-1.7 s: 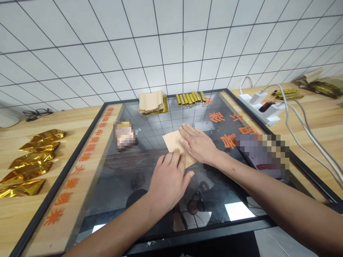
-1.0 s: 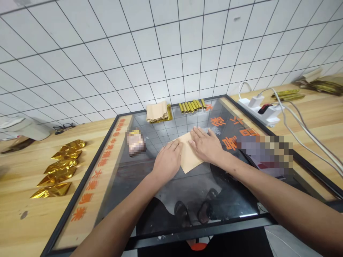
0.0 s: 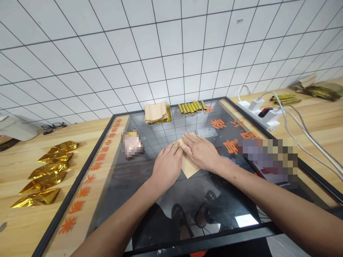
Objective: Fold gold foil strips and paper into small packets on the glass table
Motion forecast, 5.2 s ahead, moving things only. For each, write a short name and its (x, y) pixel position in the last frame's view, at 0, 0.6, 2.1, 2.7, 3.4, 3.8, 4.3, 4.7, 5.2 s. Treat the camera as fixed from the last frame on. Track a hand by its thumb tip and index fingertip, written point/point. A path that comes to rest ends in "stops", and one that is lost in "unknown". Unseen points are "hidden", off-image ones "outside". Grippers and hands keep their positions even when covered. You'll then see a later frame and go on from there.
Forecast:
tan paper sheet with gold foil backing: (190, 155) (190, 154) (183, 146) (180, 147) stops
left hand: (180, 155)/(183, 148) (180, 155)/(184, 148) (177, 155)/(174, 144) (180, 162)/(189, 156) (182, 164)/(192, 157) (181, 164)/(191, 157) (181, 164)/(192, 157) (181, 166)/(191, 158) (176, 181)/(187, 169)
right hand: (183, 146)/(183, 137) (190, 141)/(191, 133) (177, 161)/(175, 145) (191, 147)/(190, 133) (191, 150)/(194, 133) (198, 141)/(201, 129) (192, 148)/(195, 128) (196, 143)/(199, 128) (195, 144)/(198, 130)

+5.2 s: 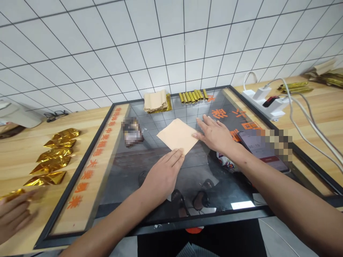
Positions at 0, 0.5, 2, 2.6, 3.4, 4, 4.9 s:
tan paper sheet with gold foil backing: (179, 136) (179, 136) (180, 144) (182, 144) (186, 144) (187, 143) (186, 148)
left hand: (173, 168)/(184, 157) (177, 155)/(184, 148) (183, 148)/(179, 136) (181, 148)/(176, 137) (182, 150)/(179, 137) (181, 150)/(181, 136) (183, 151)/(180, 140)
right hand: (194, 133)/(198, 119) (194, 133)/(197, 119) (184, 143)/(177, 134) (185, 135)/(184, 130) (195, 129)/(201, 129) (192, 132)/(193, 123) (189, 139)/(191, 132)

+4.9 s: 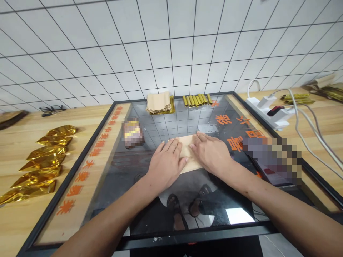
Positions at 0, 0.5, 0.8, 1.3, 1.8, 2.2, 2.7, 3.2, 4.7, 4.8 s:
tan paper sheet with gold foil backing: (188, 153) (189, 152) (187, 153) (187, 152) (186, 153) (187, 153) (189, 152) (185, 153) (183, 147) (183, 148)
left hand: (186, 157)/(182, 144) (184, 156)/(183, 144) (184, 154)/(181, 146) (183, 154)/(183, 146) (181, 153)/(180, 147) (180, 154)/(181, 147) (180, 156)/(182, 146) (177, 153)/(176, 145) (181, 153)/(173, 139) (181, 153)/(175, 138)
right hand: (192, 144)/(194, 137) (181, 149)/(182, 141) (185, 149)/(188, 141) (188, 150)/(188, 141) (188, 149)/(188, 140) (188, 147)/(190, 137) (179, 150)/(179, 140) (191, 145)/(193, 136) (190, 143)/(189, 131) (190, 142)/(190, 131)

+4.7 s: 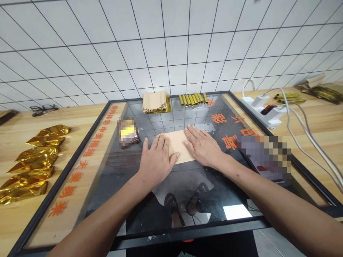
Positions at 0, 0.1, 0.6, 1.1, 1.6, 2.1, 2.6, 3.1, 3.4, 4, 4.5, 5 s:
tan paper sheet with gold foil backing: (179, 146) (179, 147) (180, 146) (180, 147) (179, 147) (179, 146) (177, 147) (177, 147) (191, 149) (183, 151) (186, 150) (183, 144)
left hand: (176, 152)/(169, 138) (177, 152)/(171, 137) (179, 155)/(180, 144) (180, 155)/(179, 142) (179, 155)/(176, 140) (172, 148)/(174, 140) (171, 149)/(170, 138) (173, 149)/(170, 138) (179, 153)/(177, 137) (179, 153)/(175, 139) (184, 155)/(182, 141) (183, 154)/(175, 142)
right hand: (185, 142)/(185, 131) (186, 141)/(186, 130) (190, 139)/(190, 128) (186, 145)/(184, 132) (182, 145)/(177, 132) (184, 142)/(184, 131) (185, 142)/(185, 131) (185, 140)/(186, 129) (170, 152)/(170, 136) (183, 142)/(184, 130) (187, 139)/(188, 128) (199, 127)/(202, 114)

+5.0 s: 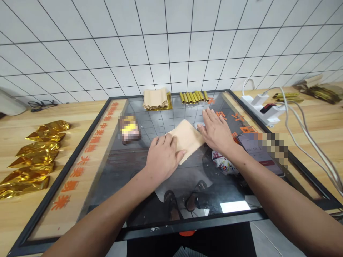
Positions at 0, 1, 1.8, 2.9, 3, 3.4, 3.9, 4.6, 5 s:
tan paper sheet with gold foil backing: (184, 141) (182, 138) (191, 145) (188, 147) (187, 146) (188, 146) (189, 146) (186, 151) (186, 149)
left hand: (184, 150)/(176, 139) (185, 152)/(180, 147) (182, 153)/(186, 147) (182, 148)/(182, 137) (181, 148)/(181, 138) (182, 151)/(178, 144) (183, 152)/(181, 143) (183, 152)/(178, 150) (182, 155)/(184, 142)
right hand: (200, 125)/(203, 112) (189, 135)/(188, 126) (178, 145)/(173, 132) (190, 138)/(189, 128) (191, 136)/(190, 127) (191, 131)/(193, 117) (180, 144)/(178, 130) (183, 143)/(183, 130) (175, 151)/(173, 132)

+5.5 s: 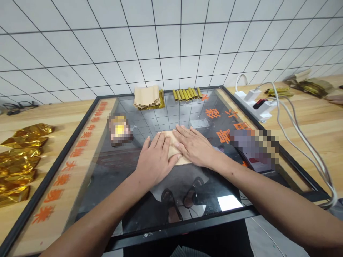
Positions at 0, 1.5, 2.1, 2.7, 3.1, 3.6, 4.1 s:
tan paper sheet with gold foil backing: (177, 148) (172, 141) (171, 141) (170, 136) stops
left hand: (178, 154)/(170, 138) (176, 153)/(175, 140) (181, 155)/(176, 140) (167, 147)/(172, 150) (164, 146)/(164, 148) (161, 147)/(154, 154) (160, 145)/(151, 152)
right hand: (175, 144)/(174, 131) (187, 132)/(186, 122) (184, 138)/(182, 131) (185, 143)/(184, 148) (185, 141)/(185, 145) (183, 139)/(184, 144) (181, 137)/(183, 140)

